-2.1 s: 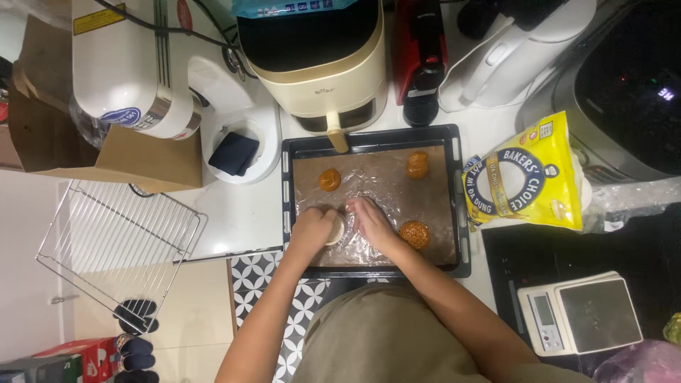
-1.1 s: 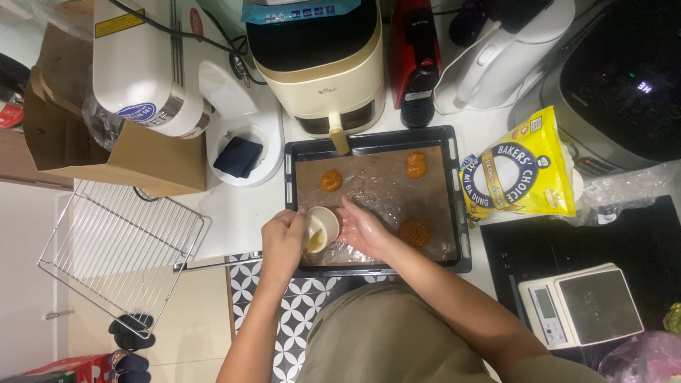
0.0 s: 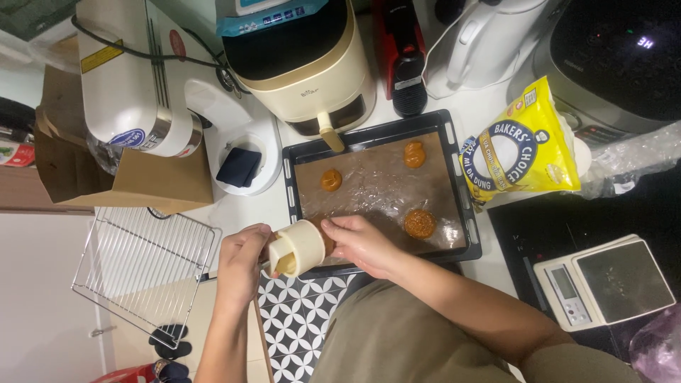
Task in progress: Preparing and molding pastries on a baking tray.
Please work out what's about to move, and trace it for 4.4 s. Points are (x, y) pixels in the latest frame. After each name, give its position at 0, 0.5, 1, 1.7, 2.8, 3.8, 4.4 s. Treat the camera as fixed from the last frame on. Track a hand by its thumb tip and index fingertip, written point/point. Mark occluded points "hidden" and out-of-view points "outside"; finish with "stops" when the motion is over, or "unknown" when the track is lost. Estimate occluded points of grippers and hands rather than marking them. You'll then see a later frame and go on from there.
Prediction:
cream plastic mooncake press mold: (297, 249) (302, 273) (304, 293) (308, 312) (317, 310) (326, 302) (329, 276)
golden-brown mooncake dough piece: (326, 243) (329, 247) (324, 257) (329, 272) (332, 269) (348, 270) (353, 240)
left hand: (264, 229)/(279, 247) (278, 286)/(273, 298) (292, 341)/(279, 348) (288, 355)/(295, 350) (314, 352)/(315, 352) (324, 352)/(321, 341) (299, 294)/(301, 307)
right hand: (327, 220)/(311, 230) (325, 236)/(303, 239) (331, 276)/(305, 238) (345, 286)/(321, 247) (344, 273)/(317, 259) (344, 247)/(317, 256) (365, 248)/(340, 220)

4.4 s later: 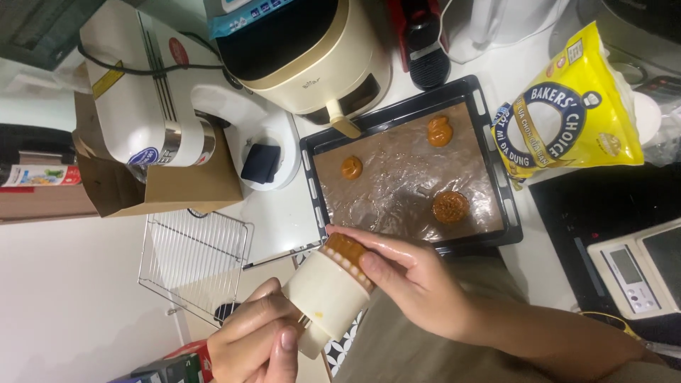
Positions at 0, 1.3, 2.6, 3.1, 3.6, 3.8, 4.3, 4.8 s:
cream plastic mooncake press mold: (325, 295) (335, 268) (330, 267) (329, 267) (324, 272) (326, 272) (334, 287) (340, 290)
golden-brown mooncake dough piece: (349, 253) (357, 237) (354, 238) (351, 240) (353, 242) (352, 242) (347, 249) (350, 250)
left hand: (290, 319)/(298, 329) (283, 263)/(303, 280) (285, 260)/(294, 273) (290, 259)/(307, 256) (275, 262)/(288, 279) (271, 269)/(291, 287) (340, 346)/(318, 344) (326, 345)/(335, 321)
right hand: (362, 261)/(338, 230) (364, 237)/(346, 220) (362, 255)/(354, 216) (359, 263)/(350, 213) (359, 263)/(347, 212) (360, 261)/(346, 216) (357, 261)/(334, 236) (360, 256)/(334, 238)

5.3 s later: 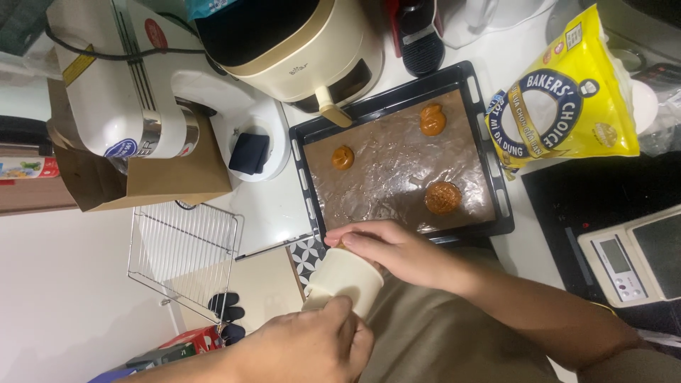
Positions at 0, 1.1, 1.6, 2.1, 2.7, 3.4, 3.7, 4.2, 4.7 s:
cream plastic mooncake press mold: (343, 284) (338, 260) (331, 206) (332, 217) (338, 215) (331, 199) (332, 196) (327, 195) (298, 221)
golden-brown mooncake dough piece: (348, 248) (357, 236) (361, 213) (363, 201) (358, 192) (352, 182) (349, 173) (329, 165) (314, 189)
left hand: (334, 343)/(345, 318) (335, 303)/(332, 304) (313, 197)/(318, 207) (308, 205)/(315, 212) (321, 201)/(325, 208) (305, 198)/(315, 205) (298, 199)/(310, 210) (293, 208)/(318, 219) (259, 217)/(278, 218)
right hand: (348, 237)/(327, 238) (371, 178)/(341, 199) (372, 170)/(357, 186) (367, 169)/(347, 183) (366, 175)/(350, 191) (343, 231)/(342, 218) (325, 245)/(319, 211) (331, 254)/(323, 223) (333, 286)/(309, 271)

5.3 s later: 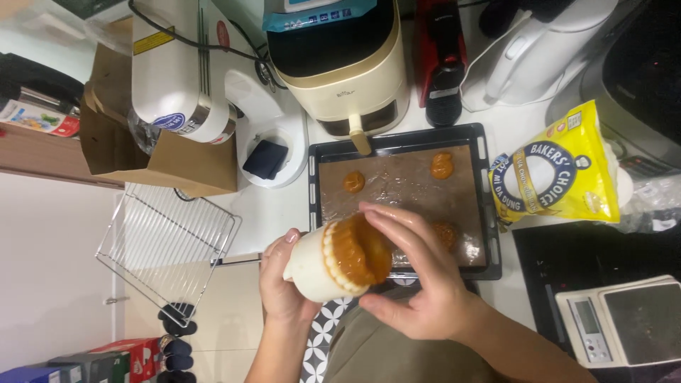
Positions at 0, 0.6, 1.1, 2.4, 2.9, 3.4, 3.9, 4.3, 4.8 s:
cream plastic mooncake press mold: (320, 265) (326, 275) (337, 272) (322, 294) (328, 312) (330, 304) (335, 300) (330, 305) (334, 311)
golden-brown mooncake dough piece: (362, 250) (354, 250) (357, 237) (363, 252) (368, 261) (372, 254) (378, 253) (364, 255) (373, 263)
left hand: (290, 234)/(302, 246) (309, 239)/(335, 232) (320, 246)/(339, 244) (285, 303)/(300, 324) (322, 344)/(300, 339) (329, 339)/(293, 350) (332, 339)/(302, 337) (286, 329)/(293, 336) (303, 344)/(316, 335)
right hand: (364, 295)/(375, 213) (360, 298)/(369, 245) (375, 265)/(375, 234) (382, 279)/(363, 218) (378, 281)/(353, 226) (379, 274)/(350, 227) (386, 257)/(351, 229) (369, 264)/(340, 245) (375, 253)/(340, 252)

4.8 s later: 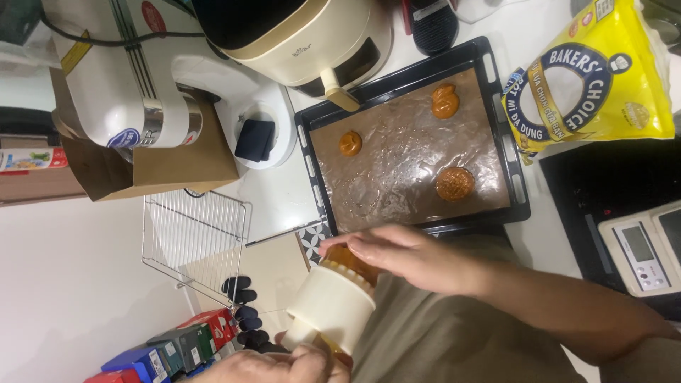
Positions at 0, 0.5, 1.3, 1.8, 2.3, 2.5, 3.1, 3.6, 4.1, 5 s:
cream plastic mooncake press mold: (331, 306) (337, 302) (343, 292) (337, 283) (327, 299) (295, 299) (300, 275) (304, 279) (316, 277) (297, 246)
golden-brown mooncake dough piece: (351, 262) (357, 266) (362, 257) (361, 244) (372, 227) (369, 216) (381, 186) (324, 224) (324, 224) (370, 192)
left hand: (304, 347)/(315, 335) (317, 353)/(318, 338) (325, 342)/(331, 325) (330, 328)/(331, 320) (315, 330)/(310, 334) (282, 324)/(281, 328) (266, 256)/(277, 258) (274, 270)/(294, 279) (282, 268)/(301, 277) (280, 235)/(291, 218)
right hand: (352, 250)/(320, 251) (339, 249)/(325, 264) (341, 238)/(335, 254) (349, 219)/(338, 236) (374, 187)/(352, 209) (374, 177)/(348, 193) (371, 194)/(374, 176) (294, 315)/(278, 292) (334, 266)/(333, 259) (375, 211)/(365, 187)

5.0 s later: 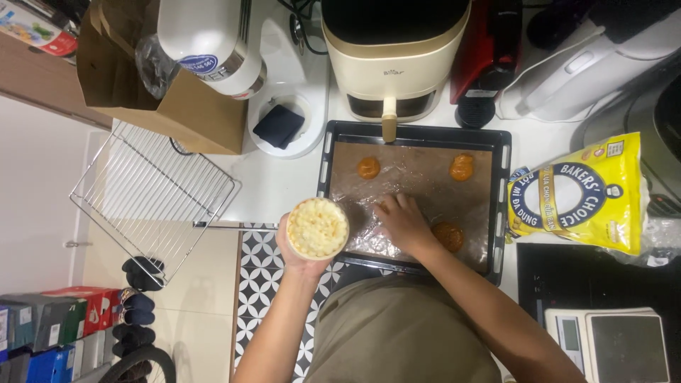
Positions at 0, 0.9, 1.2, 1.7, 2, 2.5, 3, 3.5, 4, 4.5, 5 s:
cream plastic mooncake press mold: (316, 229) (344, 215) (310, 195) (302, 189) (297, 185) stops
golden-brown mooncake dough piece: (384, 210) (424, 208) (420, 205) (435, 216) (419, 214) (427, 230) (410, 237) (415, 245) (369, 264) (396, 244) (409, 238)
left hand: (292, 213)/(313, 202) (342, 222)/(332, 223) (315, 190)/(297, 187) (340, 186)/(321, 172) (413, 231)/(409, 198) (427, 248)/(412, 199) (427, 263)/(404, 201) (429, 257)/(419, 204) (384, 254)/(377, 240) (403, 247)/(381, 207) (429, 251)/(406, 202)
right hand: (376, 228)/(376, 204) (425, 178)/(423, 201) (434, 188)/(407, 181) (439, 190)/(429, 199) (452, 195)/(424, 186) (438, 202)/(403, 201) (428, 195)/(389, 197) (438, 195)/(374, 204) (402, 209)/(353, 224) (398, 205)/(375, 227) (421, 188)/(371, 195)

